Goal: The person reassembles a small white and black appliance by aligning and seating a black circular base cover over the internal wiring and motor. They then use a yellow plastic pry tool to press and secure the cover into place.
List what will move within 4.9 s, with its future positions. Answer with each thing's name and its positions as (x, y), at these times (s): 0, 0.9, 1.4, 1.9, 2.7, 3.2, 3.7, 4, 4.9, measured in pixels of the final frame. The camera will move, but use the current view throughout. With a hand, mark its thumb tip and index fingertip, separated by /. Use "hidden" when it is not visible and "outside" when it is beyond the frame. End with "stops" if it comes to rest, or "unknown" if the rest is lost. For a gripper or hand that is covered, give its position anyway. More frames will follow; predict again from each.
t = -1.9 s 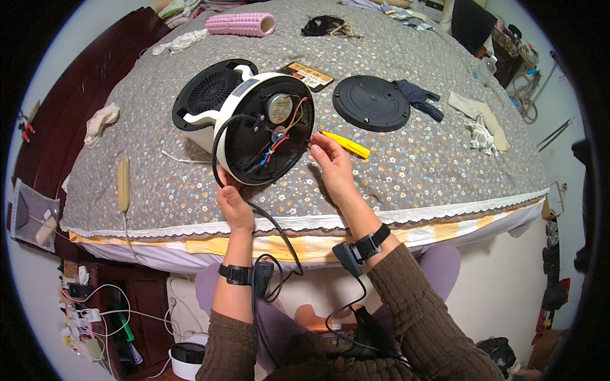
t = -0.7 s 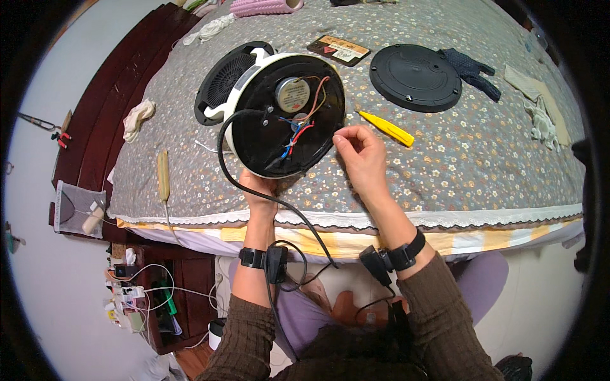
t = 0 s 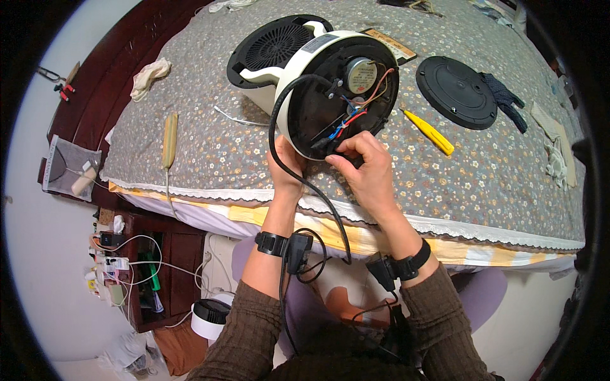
black circular base cover: (456, 91) (456, 91) (456, 91) (456, 91) (456, 91) (456, 91) (455, 89) (456, 92) (459, 145)
yellow plastic pry tool: (430, 132) (430, 132) (430, 132) (430, 132) (430, 132) (430, 132) (432, 132) (441, 141) (441, 141)
left hand: (290, 130)/(304, 123) (288, 135)/(298, 125) (285, 136)/(294, 122) (262, 140)/(275, 129) (280, 135)/(292, 126) (281, 134)/(293, 125) (289, 134)/(300, 134) (288, 131)/(300, 138) (321, 224)/(329, 221)
right hand: (328, 161)/(343, 152) (319, 153)/(322, 160) (319, 154)/(322, 159) (307, 155)/(316, 156) (318, 154)/(322, 162) (353, 153)/(356, 156) (464, 104)/(472, 113) (464, 108)/(468, 116) (483, 190)/(479, 182)

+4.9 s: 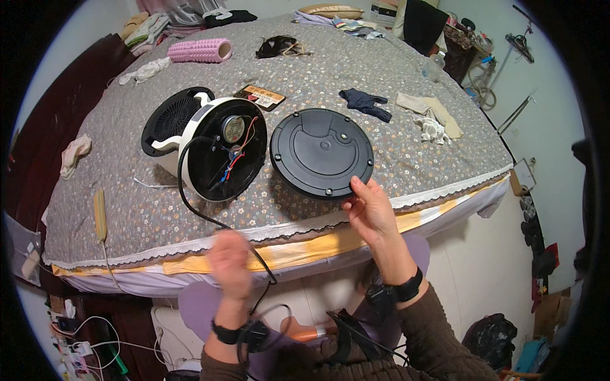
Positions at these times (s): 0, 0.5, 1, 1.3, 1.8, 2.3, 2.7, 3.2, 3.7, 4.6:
black circular base cover: (321, 153) (321, 180) (337, 186) (346, 181) (345, 206) (337, 208) (332, 205) (337, 209) stops
left hand: (231, 242)/(238, 242) (305, 225)/(299, 217) (299, 221)/(314, 219) (310, 222)/(319, 220) (294, 215)/(303, 214) (287, 222)/(296, 220) (283, 222)/(290, 221) (288, 227)/(296, 223) stops
right hand: (354, 177)/(350, 173) (337, 219)/(340, 207) (354, 219)/(355, 208) (362, 218)/(363, 207) (366, 238)/(366, 225) (363, 239)/(359, 229) (371, 229)/(364, 221) (381, 220)/(374, 211) stops

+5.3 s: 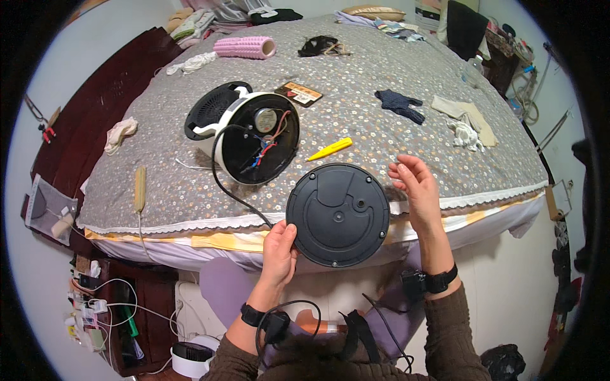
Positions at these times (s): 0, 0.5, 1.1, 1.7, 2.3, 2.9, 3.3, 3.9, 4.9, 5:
black circular base cover: (338, 215) (323, 192) (311, 177) (313, 185) (313, 185) (313, 186) (313, 185) (314, 186) (303, 175) (302, 176)
left hand: (290, 226)/(299, 219) (278, 207)/(284, 200) (268, 195)/(275, 190) (272, 197)/(277, 191) (269, 197)/(276, 189) (273, 197)/(276, 192) (268, 199)/(274, 193) (278, 205)/(276, 197) (270, 198)/(267, 193) (271, 197)/(268, 191)
right hand: (400, 165)/(397, 157) (364, 155)/(369, 139) (354, 163)/(350, 155) (358, 176)/(352, 167) (357, 176)/(352, 166) unknown

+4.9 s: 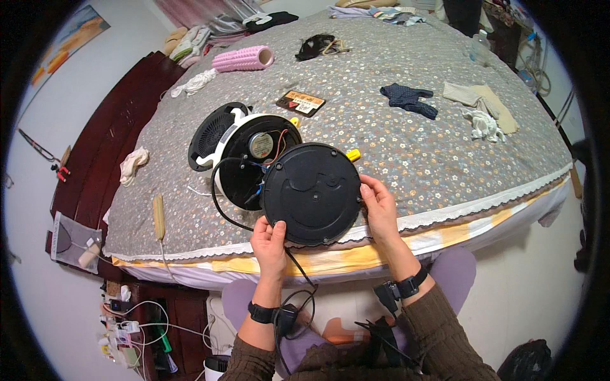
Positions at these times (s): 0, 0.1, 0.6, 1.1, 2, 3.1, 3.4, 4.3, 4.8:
white and black fan appliance: (244, 152) (244, 152) (244, 152) (244, 152) (244, 152) (244, 152) (244, 152) (228, 136) (228, 134)
black circular base cover: (313, 193) (312, 193) (320, 192) (287, 186) (265, 170) (270, 170) (271, 169) (263, 169) (262, 166)
left hand: (280, 222)/(277, 216) (281, 220)/(278, 214) (290, 224)/(288, 209) (251, 217)/(251, 205) (236, 202)/(214, 187) (246, 202)/(227, 191) (241, 200)/(221, 188) (232, 163)/(204, 149) (231, 165)/(218, 148)
right hand: (362, 186)/(357, 178) (362, 187)/(357, 178) (366, 184)/(363, 175) (336, 172)/(333, 165) (307, 164)/(306, 160) (313, 162)/(312, 156) (315, 161)/(313, 155) (307, 161)/(306, 154) (298, 151)/(300, 150)

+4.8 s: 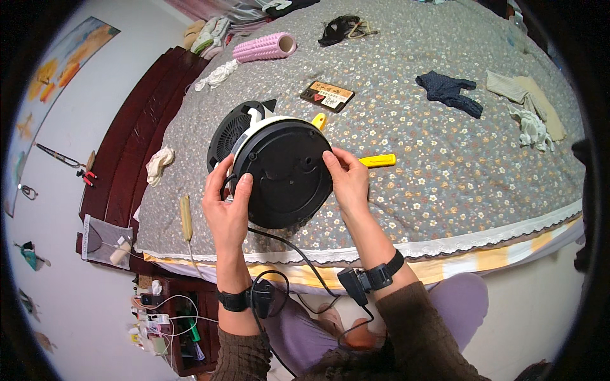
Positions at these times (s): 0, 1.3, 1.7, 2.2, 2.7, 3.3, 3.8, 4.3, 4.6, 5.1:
white and black fan appliance: (244, 139) (239, 143) (240, 138) (247, 129) (247, 128) (247, 127) (247, 126) (236, 150) stops
left hand: (247, 177)/(233, 158) (243, 184)/(230, 174) (242, 177)/(232, 150) (252, 167)/(231, 145) (252, 167)/(230, 145) (257, 176)/(236, 149) (237, 175)/(237, 152) (252, 208)/(237, 201) (260, 204)/(241, 194) (256, 202)/(244, 196)
right hand: (324, 154)/(328, 151) (325, 153)/(333, 153) (319, 153)/(327, 150) (311, 151)/(318, 141) (313, 146)/(315, 139) (326, 148)/(322, 134) (327, 146)/(322, 136) (338, 150)/(333, 137) (341, 146)/(336, 135) (344, 147)/(337, 138)

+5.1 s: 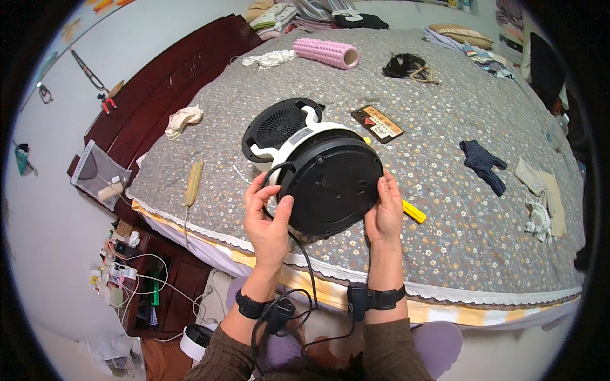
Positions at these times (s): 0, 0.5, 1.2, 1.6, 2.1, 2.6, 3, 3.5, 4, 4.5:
black circular base cover: (332, 186) (355, 210) (344, 193) (330, 184) (325, 184) (323, 180) (327, 176) stops
left hand: (290, 197)/(279, 187) (328, 253)/(316, 235) (318, 233)/(304, 213) (300, 221)/(283, 199) (289, 214)/(274, 193) (291, 209)/(274, 185) (300, 195)/(281, 173) (309, 188)/(289, 149) (315, 178)/(291, 159) (309, 169)/(292, 157)
right hand: (382, 178)/(378, 167) (394, 191)/(390, 177) (385, 170)/(381, 161) (376, 166)/(372, 158) (370, 165)/(367, 158) (361, 159)/(362, 153) (368, 159)/(361, 152) stops

